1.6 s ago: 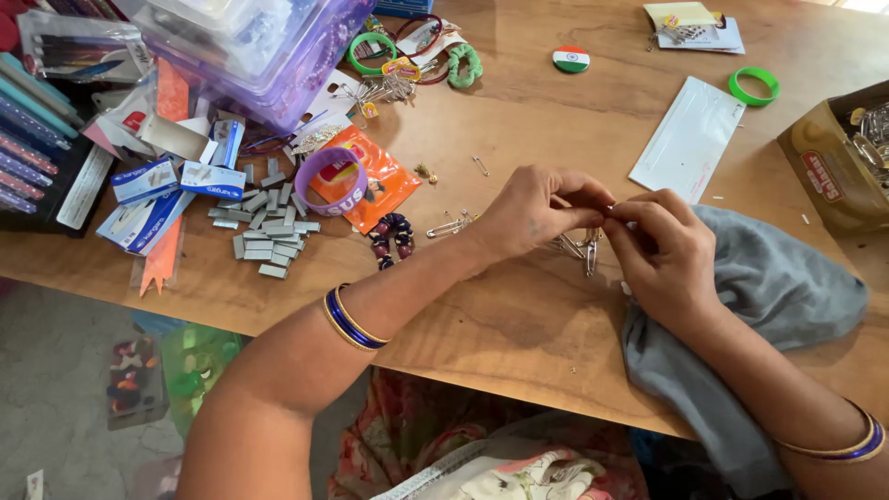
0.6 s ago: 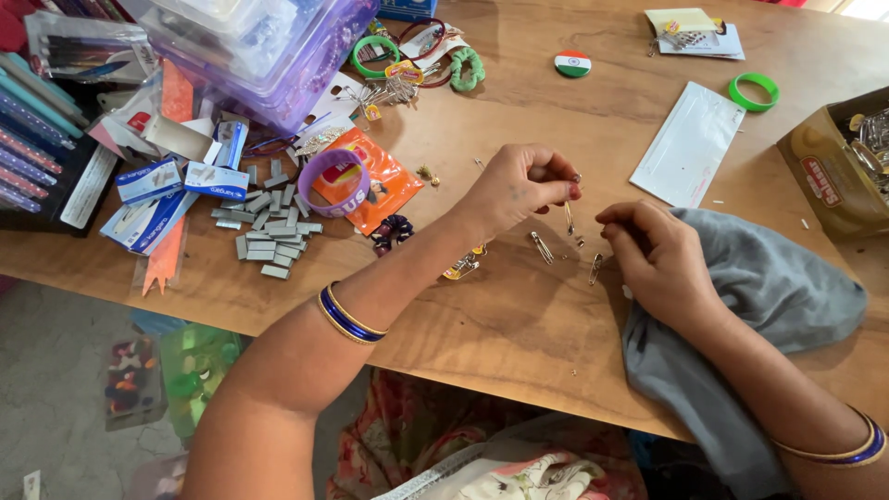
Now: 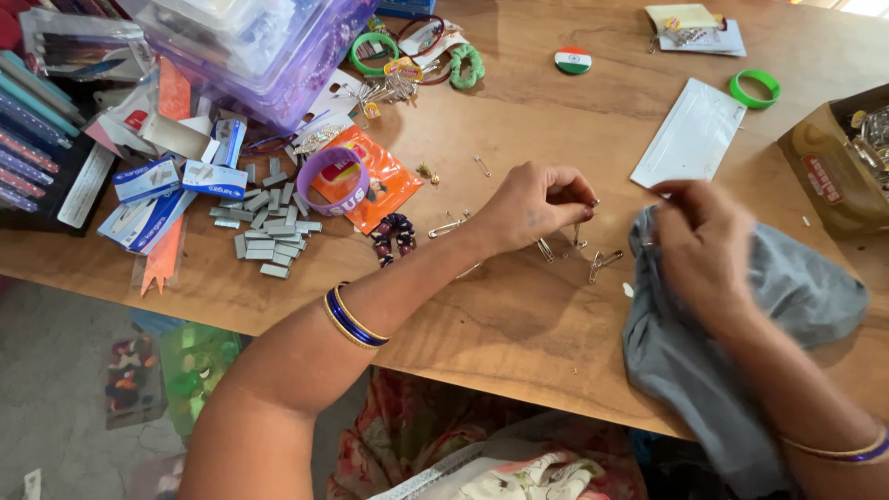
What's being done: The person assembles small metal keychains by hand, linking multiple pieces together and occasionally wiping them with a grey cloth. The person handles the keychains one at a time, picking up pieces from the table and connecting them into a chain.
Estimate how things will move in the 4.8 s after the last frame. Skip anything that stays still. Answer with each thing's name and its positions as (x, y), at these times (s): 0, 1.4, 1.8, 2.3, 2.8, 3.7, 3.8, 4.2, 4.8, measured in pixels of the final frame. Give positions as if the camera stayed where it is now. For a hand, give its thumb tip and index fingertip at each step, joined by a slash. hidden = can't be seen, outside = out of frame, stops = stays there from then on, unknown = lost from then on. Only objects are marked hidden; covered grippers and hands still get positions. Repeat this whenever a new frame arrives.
grey cloth: (761, 303) (761, 303) (761, 303) (761, 303) (761, 303) (761, 303) (761, 303) (722, 328) (730, 313)
safety pin bunch with yellow tag: (579, 225) (586, 226) (590, 226) (594, 219) (587, 219) (576, 228) (575, 226) (574, 226) (572, 201)
silver safety pin: (649, 233) (601, 226) (606, 233) (600, 229) hidden hidden hidden hidden hidden
left hand: (588, 212)/(589, 204) (588, 214)/(591, 208) (592, 214)/(595, 206) (595, 200)/(596, 194) (593, 196)/(591, 191) (587, 209)/(591, 205) (585, 201)/(586, 200) (583, 200)/(587, 196) (578, 170)/(580, 168)
right hand: (666, 205)/(657, 192) (612, 220)/(605, 214) (611, 221)/(605, 214) (612, 225)/(612, 210) (606, 230)/(609, 211) (592, 241)/(599, 227) (615, 219)/(633, 213) (691, 261)/(742, 219) (805, 185)/(798, 159)

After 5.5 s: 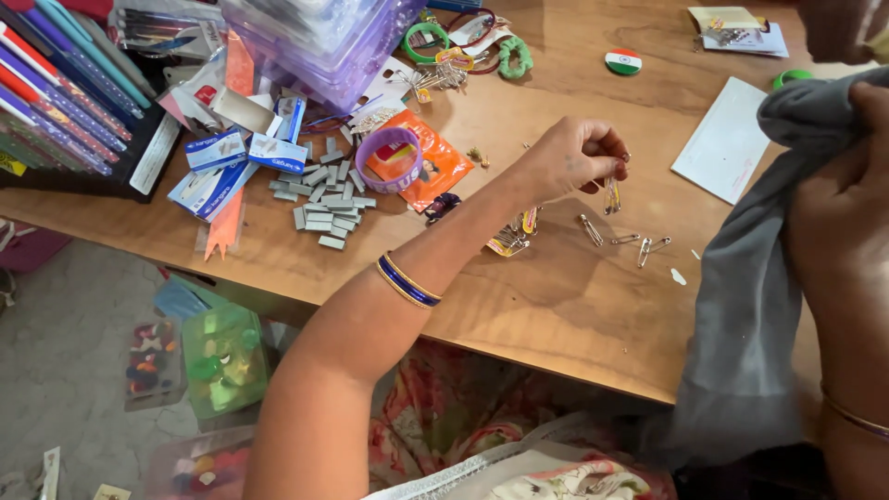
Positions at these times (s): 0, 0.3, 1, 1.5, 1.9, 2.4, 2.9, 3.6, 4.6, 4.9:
grey cloth: (753, 271) (744, 275) (745, 305) (812, 280) stops
safety pin bunch with yellow tag: (611, 193) (610, 194) (610, 192) (606, 191) (613, 197) (623, 203) stops
silver safety pin: (645, 251) (645, 251) (645, 251) (654, 243) (661, 236) (658, 220) (654, 222) (654, 220) (661, 204) (665, 200)
left hand: (618, 162)/(621, 161) (620, 163)/(621, 160) (617, 161)/(619, 161) (617, 164)/(616, 162) (624, 177)/(622, 173) (635, 183)/(632, 181) (634, 185)/(634, 182) (632, 187)/(633, 181) (633, 173)/(633, 174) (637, 172)/(635, 173)
right hand: (868, 136)/(854, 98) (847, 156)/(836, 115) (749, 222)/(733, 204) (654, 259)/(638, 248) (668, 222)/(662, 207) (668, 203)/(655, 191) (665, 205)/(652, 194) (664, 204)/(653, 193) (670, 204)/(656, 187) (676, 197)/(665, 193)

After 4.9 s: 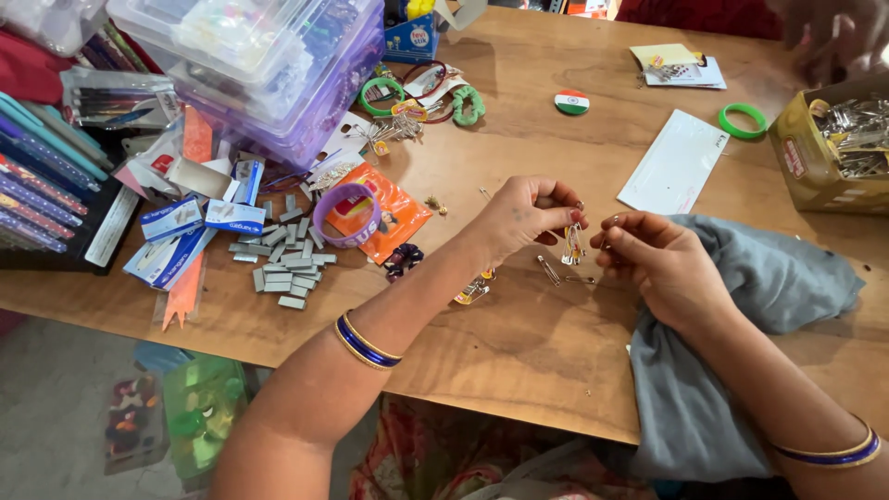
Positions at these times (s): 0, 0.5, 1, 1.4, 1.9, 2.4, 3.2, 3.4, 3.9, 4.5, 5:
safety pin bunch with yellow tag: (572, 242) (573, 244) (576, 246) (578, 245) (584, 237) (567, 209) (564, 222) (564, 225) (574, 243) (575, 249) (579, 247)
silver safety pin: (610, 235) (597, 234) (593, 236) (591, 238) hidden hidden hidden hidden hidden hidden hidden
silver safety pin: (549, 269) (549, 269) (549, 269) (549, 269) (549, 269) (549, 269) (579, 252) (586, 247) (607, 235) (594, 241) (591, 246)
left hand: (580, 212)/(579, 212) (580, 220)/(580, 217) (584, 225)/(582, 219) (584, 226)/(582, 220) (588, 218)/(587, 214) (573, 187)/(567, 184) (571, 199)/(566, 196) (570, 199)/(566, 196) (581, 215)/(577, 211) (584, 226)/(583, 220) (584, 224)/(583, 220)
right hand: (619, 233)/(609, 229) (609, 240)/(599, 233) (607, 239)/(594, 233) (605, 242)/(595, 237) (603, 241)/(594, 238) (559, 291)/(556, 272) (576, 266)/(578, 259) (604, 247)/(598, 236) (615, 231)/(607, 222) (602, 240)/(595, 234) (598, 241)/(593, 237)

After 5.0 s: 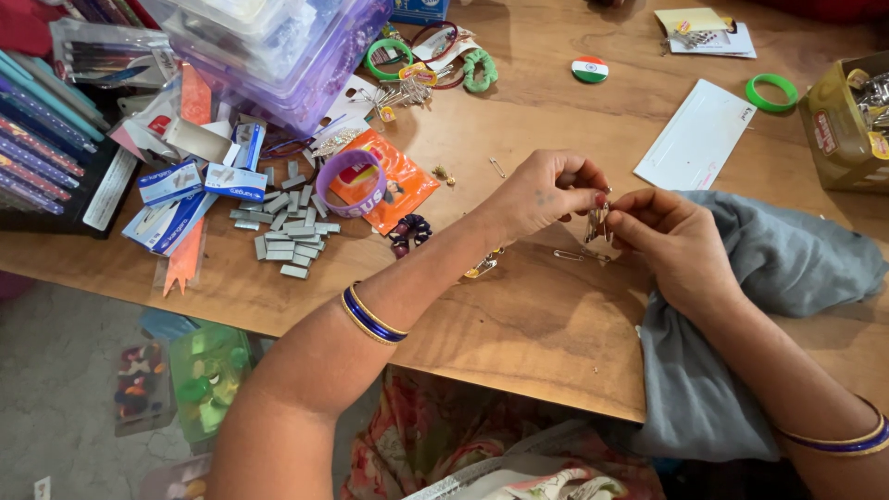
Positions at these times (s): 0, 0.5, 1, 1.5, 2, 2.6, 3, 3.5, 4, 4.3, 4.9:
safety pin bunch with yellow tag: (597, 222) (589, 213) (591, 214) (594, 220) (595, 220) (596, 220) (589, 204) (585, 209) (590, 219) (592, 221) (597, 223)
silver safety pin: (597, 257) (603, 242) (609, 228) (614, 213) (613, 213) (609, 212) hidden hidden hidden hidden hidden
silver safety pin: (568, 254) (568, 254) (568, 254) (568, 254) (568, 254) (568, 254) (564, 255) (609, 217) (623, 208) (623, 214) (611, 210)
right hand: (618, 216)/(613, 212) (602, 261)/(598, 247) (621, 229)/(617, 231) (628, 205)/(617, 211) (626, 206)/(616, 213) (619, 211)/(611, 214) (584, 260)/(582, 246) (623, 229)/(619, 193) (639, 205)/(639, 201) (642, 204)/(641, 206) (631, 206)/(630, 206)

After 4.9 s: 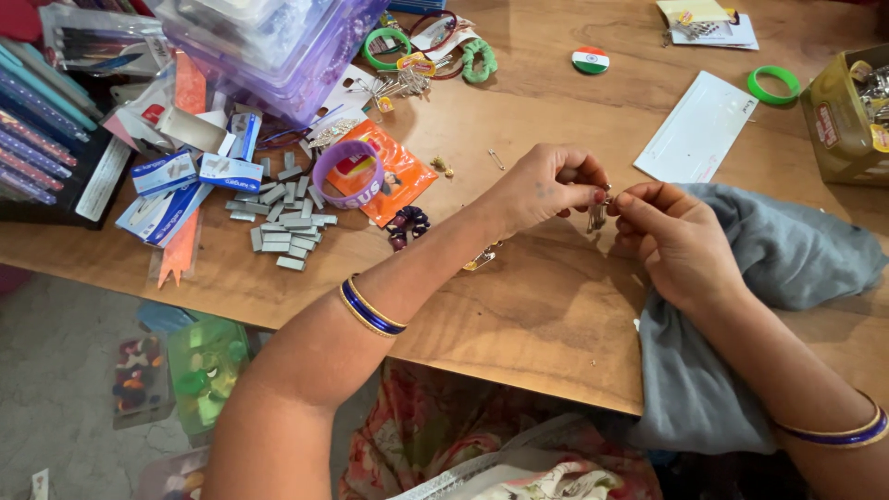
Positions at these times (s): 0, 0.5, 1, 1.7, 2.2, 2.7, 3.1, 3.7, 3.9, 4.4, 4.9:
safety pin bunch with yellow tag: (596, 215) (595, 208) (597, 211) (602, 221) (612, 221) (619, 222) (609, 233) (615, 222) (615, 224) (619, 231) (607, 232)
left hand: (602, 195)/(601, 190) (601, 189)/(600, 187) (607, 202)/(608, 197) (606, 201)/(617, 198) (608, 201)/(616, 195) (621, 203)/(626, 200) (616, 211)/(621, 204) (619, 194)/(622, 192) (618, 195)/(619, 200) (611, 206)/(620, 208) (610, 204)/(615, 200)
right hand: (631, 199)/(629, 199) (626, 201)/(631, 195) (619, 211)/(625, 203) (626, 205)/(627, 201) (635, 202)/(635, 202) (637, 223)/(636, 209) (632, 224)/(630, 212) (630, 213)/(627, 183) (628, 212)/(621, 186) (630, 210)/(618, 198) (625, 216)/(621, 191)

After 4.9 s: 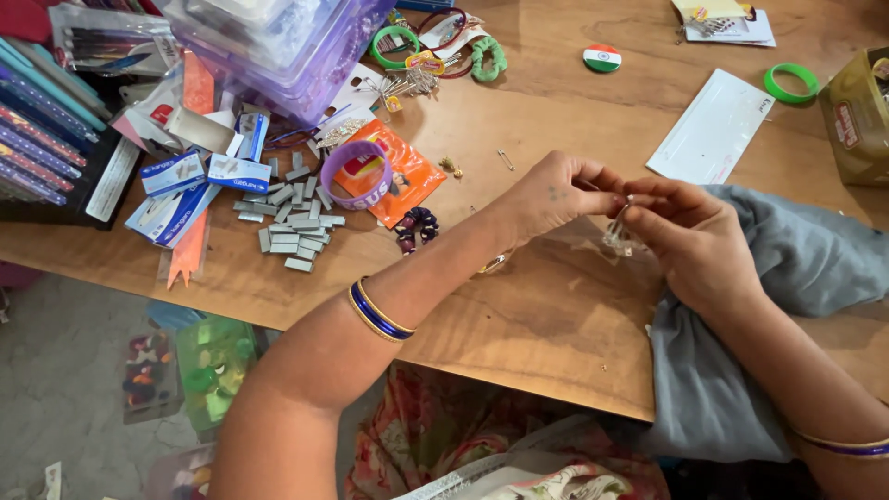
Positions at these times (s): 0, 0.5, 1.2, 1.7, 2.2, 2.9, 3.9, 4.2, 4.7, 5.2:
grey cloth: (764, 294) (764, 294) (710, 313) (687, 301) (676, 305) (669, 306) (677, 306) (669, 309) stops
safety pin bunch with yellow tag: (618, 232) (623, 207) (598, 203) (605, 213) (614, 224) (611, 225) (637, 207) (625, 190) (625, 185) (613, 210)
left hand: (621, 203)/(626, 200) (616, 201)/(616, 200) (595, 178)/(597, 179) (617, 185)/(641, 198) (625, 215)/(622, 211) (623, 218)/(621, 209) (615, 200)/(612, 194) (613, 195)/(611, 185) (604, 178)/(606, 166) (611, 209)/(616, 202)
right hand: (637, 216)/(633, 190) (639, 208)/(655, 185) (690, 196)/(712, 202) (658, 208)/(644, 184) (660, 209)/(650, 183) (649, 209)/(644, 194) (703, 165)/(688, 174) (634, 206)/(644, 166) (680, 180)/(670, 195) (625, 221)/(627, 196)

